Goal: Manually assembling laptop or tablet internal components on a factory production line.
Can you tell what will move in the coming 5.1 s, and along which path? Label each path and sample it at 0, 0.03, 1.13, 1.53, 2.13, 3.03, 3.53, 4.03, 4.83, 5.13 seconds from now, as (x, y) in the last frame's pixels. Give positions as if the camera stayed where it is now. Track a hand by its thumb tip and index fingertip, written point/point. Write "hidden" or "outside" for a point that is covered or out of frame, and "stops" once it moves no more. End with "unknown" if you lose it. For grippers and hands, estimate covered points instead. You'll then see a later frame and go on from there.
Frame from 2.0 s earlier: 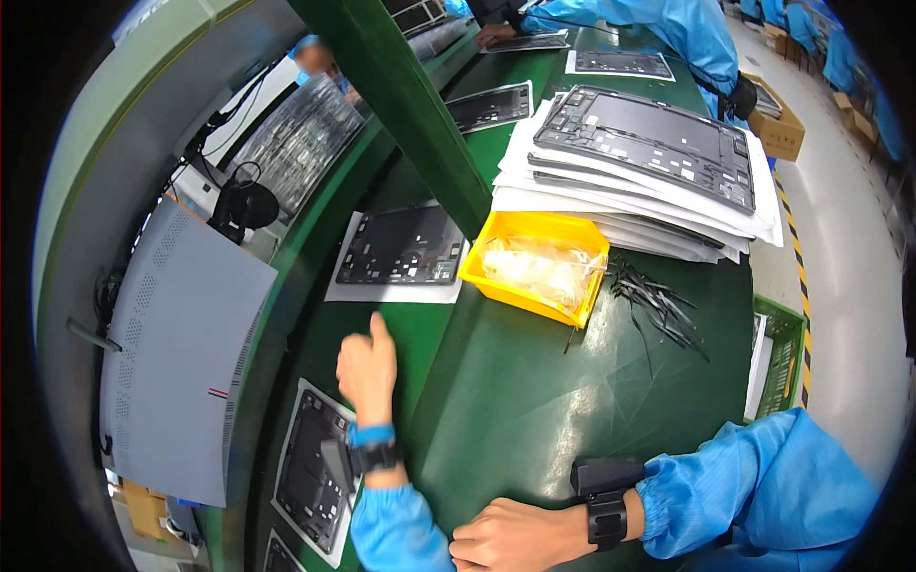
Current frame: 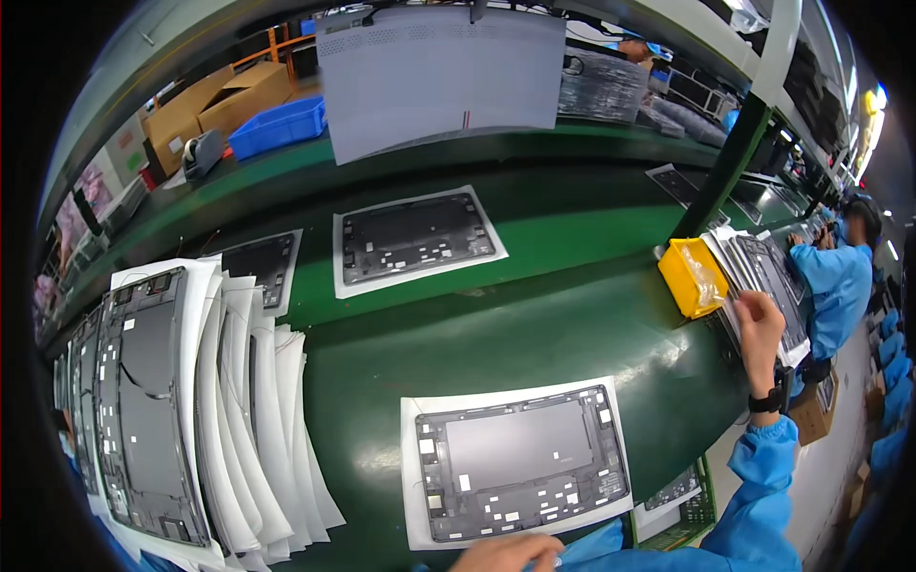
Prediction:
thin black flex cable: hidden hidden (516, 432) (523, 443) (528, 438) (549, 444) (550, 441) (548, 438) (553, 438) (558, 436)
left hand: (551, 552)/(555, 540) (542, 540)/(542, 533) (511, 398)/(516, 393) (517, 412)/(521, 413) (501, 411)/(503, 402) (507, 432)/(524, 413) (521, 415)/(522, 406) (522, 414)/(524, 406) (531, 410)/(526, 402) (534, 407)/(530, 402)
right hand: (735, 307)/(736, 298) (731, 305)/(730, 297) (535, 426)/(534, 416) (544, 416)/(547, 408) (541, 414)/(549, 411) (541, 411)/(558, 405) (546, 413)/(560, 407) (550, 408)/(563, 401) stops

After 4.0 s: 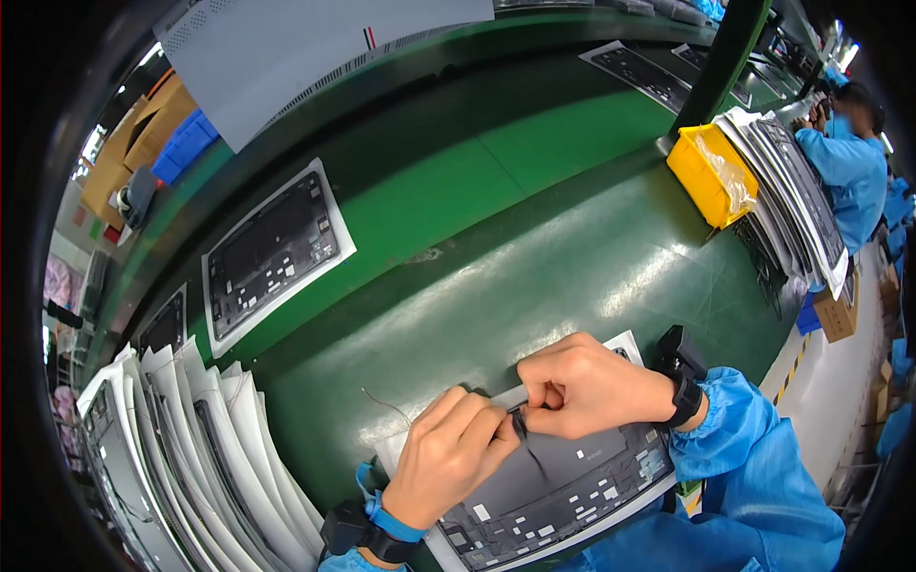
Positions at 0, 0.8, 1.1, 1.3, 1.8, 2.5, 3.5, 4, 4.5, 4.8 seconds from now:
black tablet chassis on white sheet: (541, 469) (541, 469) (541, 469) (541, 469) (556, 451) (371, 203) (293, 227) stops
black tablet chassis on white sheet: (638, 74) (638, 74) (638, 74) (638, 74) (638, 74) (638, 74) (568, 96) (541, 108) (433, 347) (472, 455)
thin black flex cable: (535, 458) (542, 454) (548, 452) (550, 449) (543, 433) hidden hidden hidden hidden hidden
left hand: (499, 422)/(496, 420) (510, 416)/(499, 412) (513, 412)/(503, 413) (516, 411)/(506, 409) (491, 415)/(488, 373) (324, 176)/(321, 170) (484, 87)/(468, 89) (429, 148)/(407, 123) (384, 464)/(370, 433) (410, 565)/(398, 542)
right hand: (534, 415)/(550, 402) (537, 406)/(556, 397) (540, 401)/(560, 396) (546, 401)/(565, 394) (561, 350)/(594, 347) (539, 291)/(565, 297) (492, 348)/(511, 353) (543, 292)/(562, 297) (627, 290)/(675, 269) (619, 364)/(665, 318)

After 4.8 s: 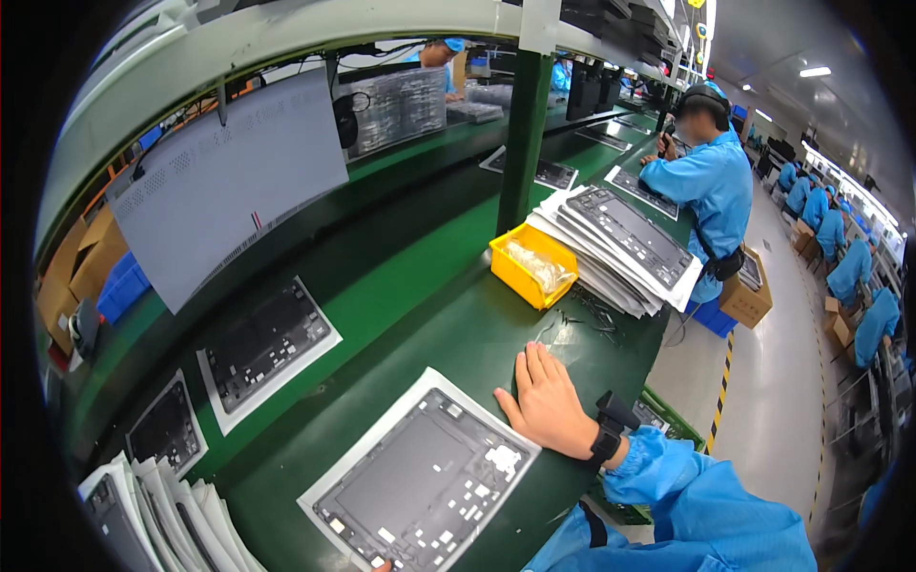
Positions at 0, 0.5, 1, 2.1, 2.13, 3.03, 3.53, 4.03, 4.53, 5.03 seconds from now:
black tablet chassis on white sheet: (422, 479) (432, 515) (456, 515) (475, 519) (475, 519) (475, 519) (475, 519) (475, 519) (475, 519) (470, 494)
thin black flex cable: hidden (501, 405) hidden (410, 518) (411, 517) (433, 505) (429, 499) (441, 491) stops
left hand: outside/(387, 559) outside (363, 543)/(358, 530) (397, 510)/(388, 502) (396, 510)/(388, 502) (390, 506)/(382, 488) (400, 500)/(401, 478) (410, 480)/(403, 471) (410, 473)/(406, 469) (406, 477)/(394, 478)
right hand: (502, 393)/(527, 356) (526, 416)/(514, 403) (503, 360)/(493, 355) (408, 499)/(398, 492) (408, 498)/(397, 492) (415, 473)/(417, 465) (418, 467)/(418, 458) (424, 465)/(427, 455) (427, 463)/(430, 454) (460, 359)/(460, 358)

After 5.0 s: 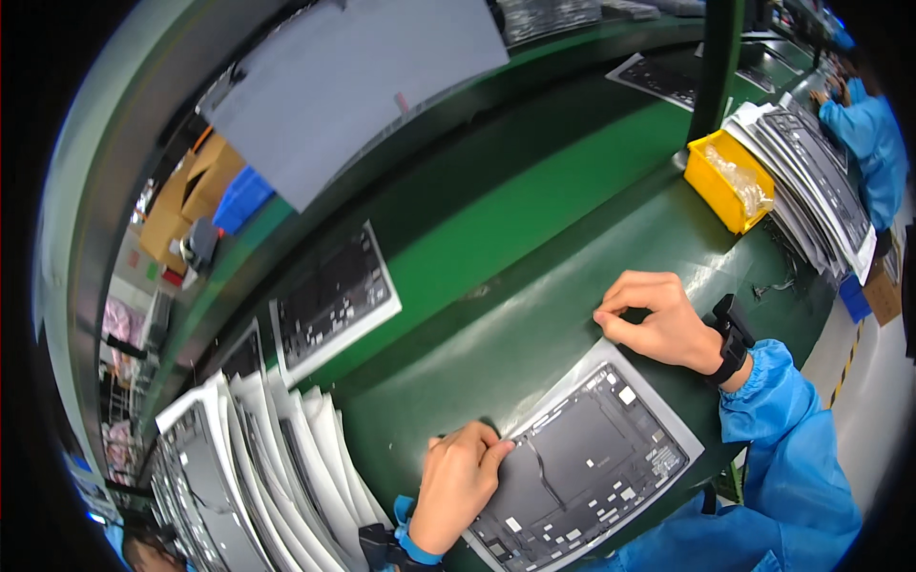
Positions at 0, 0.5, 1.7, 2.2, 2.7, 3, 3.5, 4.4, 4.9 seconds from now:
black tablet chassis on white sheet: (572, 465) (460, 257) (369, 253) stops
black tablet chassis on white sheet: (661, 79) (661, 79) (661, 79) (653, 92) (633, 105) (621, 111) (607, 122) (541, 223) (546, 427)
thin black flex cable: hidden (780, 292) (780, 292) (780, 292) (780, 292) (780, 292) (780, 292) (752, 309) (735, 292)
left hand: (504, 450)/(490, 450) (414, 222)/(409, 218) (564, 85)/(546, 83) (558, 93)/(552, 96) (556, 112)/(540, 119) (542, 119)/(527, 122) (532, 145)/(523, 151) (500, 295)/(490, 264) (489, 525)/(492, 511)
right hand: (604, 316)/(604, 314) (577, 343)/(583, 343) (593, 382)/(624, 378) (591, 385)/(617, 384) (596, 380)/(627, 374) (597, 371)/(625, 367) (577, 362)/(602, 355) (746, 320)/(739, 289) (743, 281)/(737, 270)

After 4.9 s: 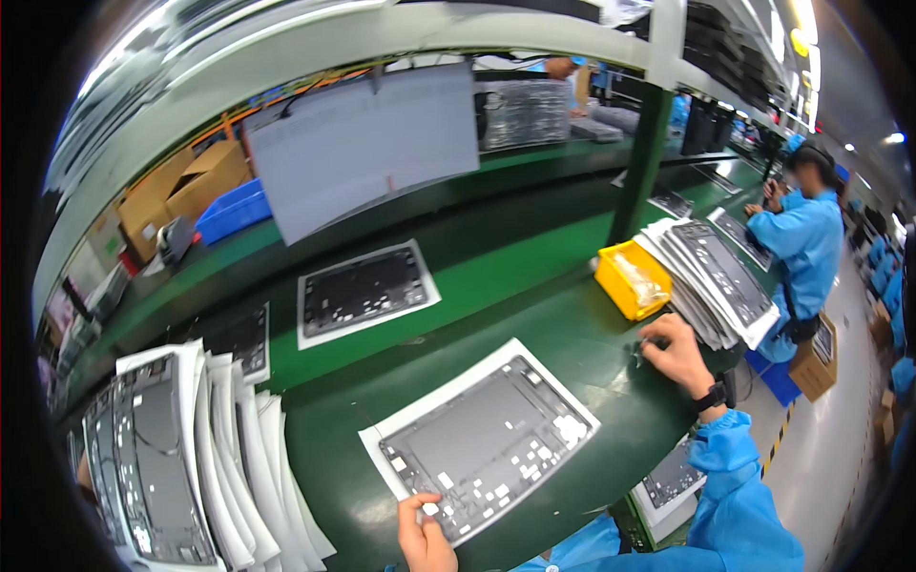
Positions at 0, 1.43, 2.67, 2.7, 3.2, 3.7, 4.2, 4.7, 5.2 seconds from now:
black tablet chassis on white sheet: (479, 440) (504, 481) stops
thin black flex cable: (638, 352) (456, 472) (472, 465) (471, 465) (489, 455) stops
left hand: (427, 509)/(431, 498) (445, 455)/(440, 451) (437, 443)/(437, 439) (438, 443)/(437, 438) (454, 450)/(459, 439) (458, 454)/(468, 437) (455, 450)/(463, 434) (463, 440)/(460, 436) (467, 439)/(458, 441)
right hand: (647, 347)/(643, 339) (466, 449)/(470, 439) (483, 433)/(486, 427) (484, 433)/(487, 426) (486, 428)/(485, 419) (483, 426)/(486, 422) stops

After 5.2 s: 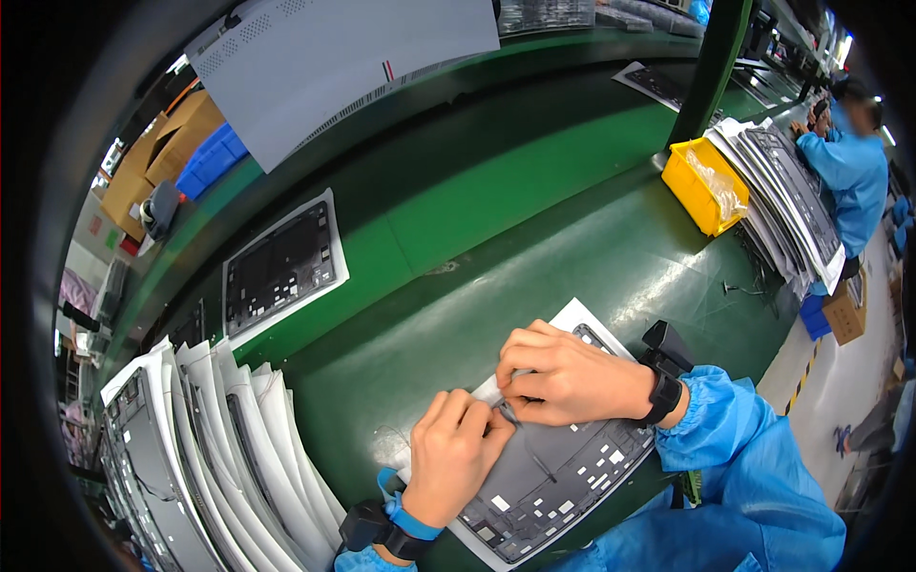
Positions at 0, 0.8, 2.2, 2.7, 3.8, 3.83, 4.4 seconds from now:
black tablet chassis on white sheet: (540, 448) (543, 454) (396, 191) stops
thin black flex cable: hidden (748, 295) (748, 295) (707, 304) (588, 335) (584, 329) hidden
left hand: (495, 417)/(483, 424) (461, 437)/(447, 438) (564, 250)/(569, 256) (607, 297)/(606, 305) (559, 276)/(556, 277) (558, 276)/(556, 277) (555, 137)/(551, 131)
right hand: (517, 401)/(527, 397) (526, 334)/(533, 331) (542, 319)/(562, 323) (715, 315)/(714, 292) (567, 283)/(569, 270) (567, 282)/(568, 269) (591, 299)/(591, 288)

